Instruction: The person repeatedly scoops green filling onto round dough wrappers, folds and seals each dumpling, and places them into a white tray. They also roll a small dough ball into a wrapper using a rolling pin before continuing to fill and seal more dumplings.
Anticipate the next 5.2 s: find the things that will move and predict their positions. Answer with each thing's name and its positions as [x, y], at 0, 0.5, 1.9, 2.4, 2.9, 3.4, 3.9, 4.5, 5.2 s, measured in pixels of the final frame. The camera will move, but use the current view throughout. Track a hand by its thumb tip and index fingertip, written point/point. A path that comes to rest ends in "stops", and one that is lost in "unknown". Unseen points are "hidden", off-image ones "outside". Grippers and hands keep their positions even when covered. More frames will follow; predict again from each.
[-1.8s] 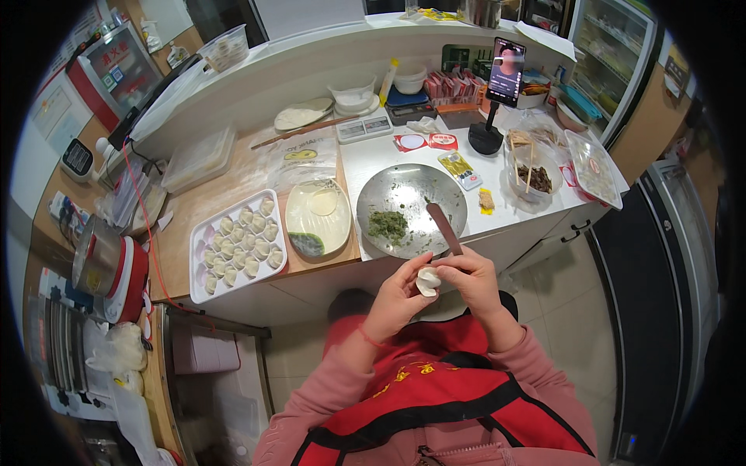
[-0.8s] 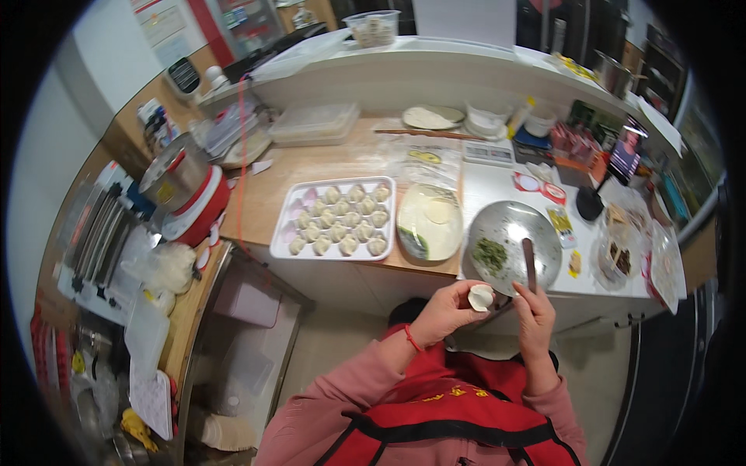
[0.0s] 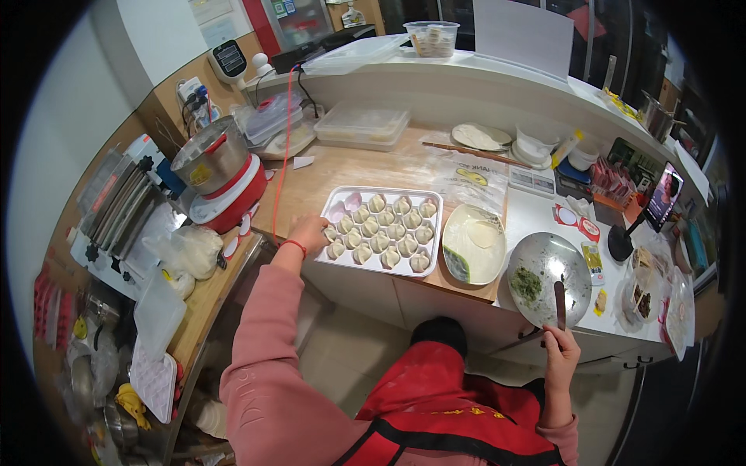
round dough wrapper / dumpling: [484, 234] [484, 234] [490, 315] [500, 305] [493, 303] [494, 301] [491, 305] [491, 310] [496, 312]
metal filling spatula: [561, 306] [557, 312] [542, 287] [533, 301] [509, 318] [527, 293] [508, 314] [511, 331] [526, 329]
left hand: [327, 242]/[328, 230] [426, 222]/[422, 213] [484, 302]/[494, 299] [492, 288]/[504, 284] [478, 289]/[497, 286] [480, 285]/[497, 282] [475, 291]/[493, 287] [475, 291]/[493, 288] [486, 292]/[503, 290]
right hand: [546, 335]/[545, 329] [544, 339]/[544, 331] [553, 306]/[549, 293] [544, 311]/[536, 300] [523, 351]/[517, 328] [538, 306]/[534, 295] [522, 346]/[519, 328] [523, 357]/[517, 340] [535, 351]/[535, 336]

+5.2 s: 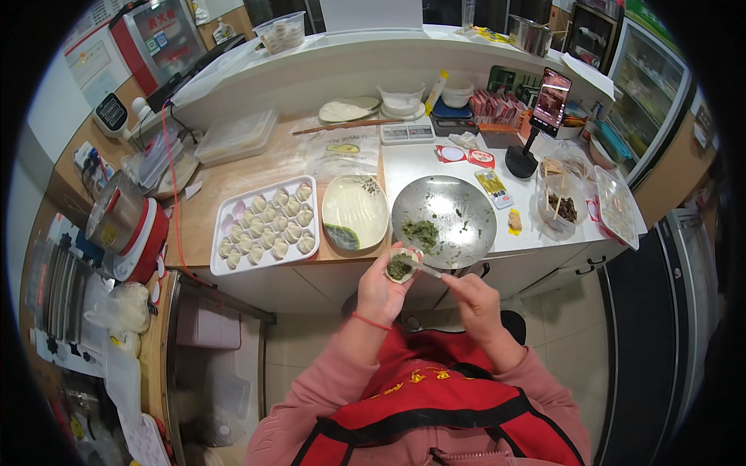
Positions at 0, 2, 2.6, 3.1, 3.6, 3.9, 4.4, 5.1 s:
round dough wrapper / dumpling: [401, 267] [430, 281] [438, 286] [438, 291] [437, 293] [439, 289] [442, 283] [439, 290]
metal filling spatula: [434, 273] [456, 275] [482, 238] [480, 232] [472, 231] [471, 231] [469, 229] [430, 255]
left hand: [384, 250]/[402, 244] [413, 262]/[434, 262] [455, 296]/[456, 264] [454, 304]/[453, 245] [453, 293]/[466, 255] [451, 290]/[463, 252] [443, 283]/[453, 268] [423, 272]/[447, 274]
right hand: [453, 291]/[445, 276] [440, 299]/[442, 292] [451, 281]/[454, 272] [454, 286]/[455, 280] [453, 286]/[453, 283] [455, 285]/[452, 283] [451, 285]/[450, 279] [443, 288]/[425, 251]

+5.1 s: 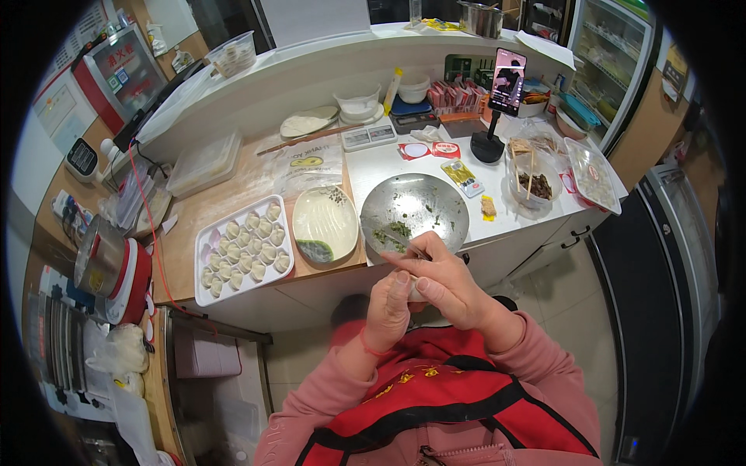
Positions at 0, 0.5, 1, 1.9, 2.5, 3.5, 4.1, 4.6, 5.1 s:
round dough wrapper / dumpling: [415, 290] [420, 287] [420, 289] [424, 325] [416, 283] [430, 272] [428, 275] [424, 275] [426, 286]
metal filling spatula: [399, 257] [413, 254] [411, 244] [426, 244] [427, 232] [443, 254] [449, 249] [442, 272] [453, 235]
left hand: [396, 274]/[422, 272] [407, 268]/[430, 278] [414, 269]/[428, 279] [412, 302]/[430, 293] [407, 274]/[423, 274] [436, 296]/[436, 267] [433, 290]/[436, 267] [432, 290]/[433, 264] [435, 299]/[426, 254]
right hand: [416, 289]/[394, 254] [425, 267]/[403, 255] [421, 268]/[404, 275] [421, 303]/[403, 302] [434, 265]/[409, 268] [431, 275]/[430, 267] [433, 279]/[433, 269] [434, 287]/[433, 276] [435, 277]/[432, 272]

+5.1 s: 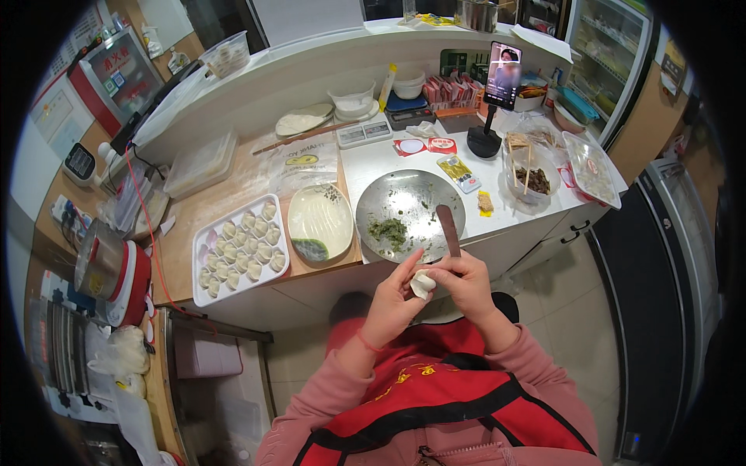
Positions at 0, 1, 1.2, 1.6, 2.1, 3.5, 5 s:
round dough wrapper / dumpling: [422, 283] [418, 285] [417, 287] [283, 263] [197, 256] stops
metal filling spatula: [449, 232] [429, 233] [426, 237] [381, 236] [380, 232] [404, 219] [475, 226]
left hand: [431, 297]/[421, 251] [429, 299]/[419, 253] [429, 299]/[420, 255] [308, 271]/[300, 250] [206, 263]/[203, 250] [194, 250]/[192, 253] [235, 310]/[235, 305]
right hand: [431, 275]/[427, 269] [430, 275]/[425, 269] [428, 276]/[424, 271] [443, 256]/[437, 251] [450, 258]/[444, 254] [469, 247]/[457, 231] [484, 204]/[488, 198]

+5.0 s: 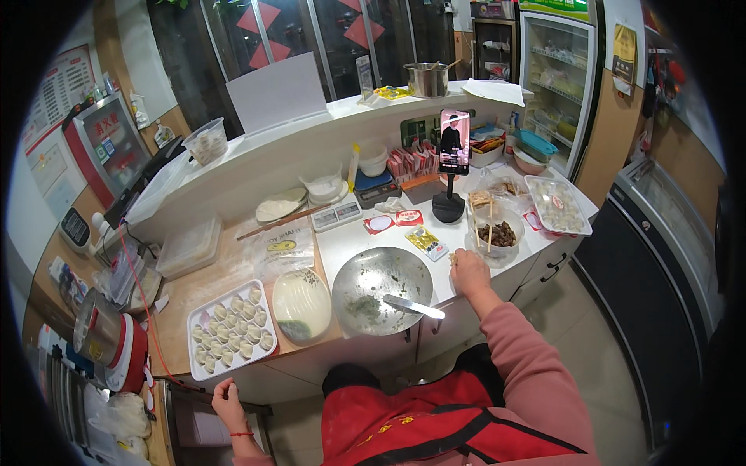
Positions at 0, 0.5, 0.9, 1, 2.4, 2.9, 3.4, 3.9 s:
square cracker: [453, 261] [451, 257] [444, 340] [466, 426] hidden hidden hidden [469, 452]
left hand: [231, 384]/[231, 380] [241, 386]/[242, 382] [250, 384]/[251, 380] [254, 384]/[254, 380] [266, 388]/[265, 384] [268, 388]/[267, 384] [272, 388]/[272, 384] [275, 389]/[275, 385]
right hand: [455, 266]/[459, 259] [454, 260]/[456, 254] [452, 331]/[451, 324] [476, 407]/[471, 404] outside outside outside outside

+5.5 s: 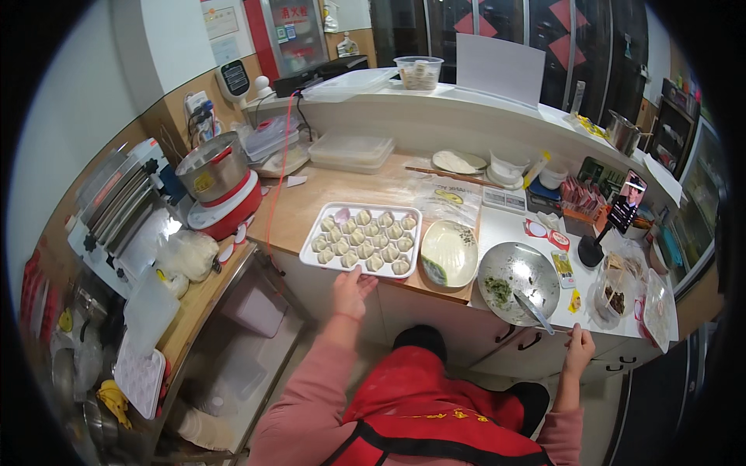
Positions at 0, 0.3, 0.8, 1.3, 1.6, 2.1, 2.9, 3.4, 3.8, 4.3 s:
white dumpling tray: [362, 240] [346, 234] [296, 222] stops
oval plate with leaf pattern: [449, 254] [449, 254] [449, 254] [446, 227] [438, 190] [428, 199] [428, 199] [428, 199] [428, 199] hidden
translucent dough box lid: [351, 148] [351, 148] [351, 148] [351, 148] [351, 148] [351, 151] [341, 138] [341, 127] [342, 132] [347, 137]
left hand: [357, 267]/[359, 270] [336, 258]/[336, 259] [301, 258]/[300, 254] [365, 241]/[367, 238] [353, 204]/[354, 201] [362, 175]/[364, 179] [356, 174]/[359, 177] [359, 177]/[359, 187] [384, 175]/[386, 172] [375, 176]/[374, 172]
right hand: [578, 324]/[570, 335] [572, 332]/[564, 343] [472, 322]/[474, 318] [449, 262]/[449, 259] [431, 215]/[433, 217] [386, 175]/[385, 172] [380, 148]/[378, 145] [376, 132]/[374, 125] [376, 143]/[378, 139] [372, 150]/[375, 147]

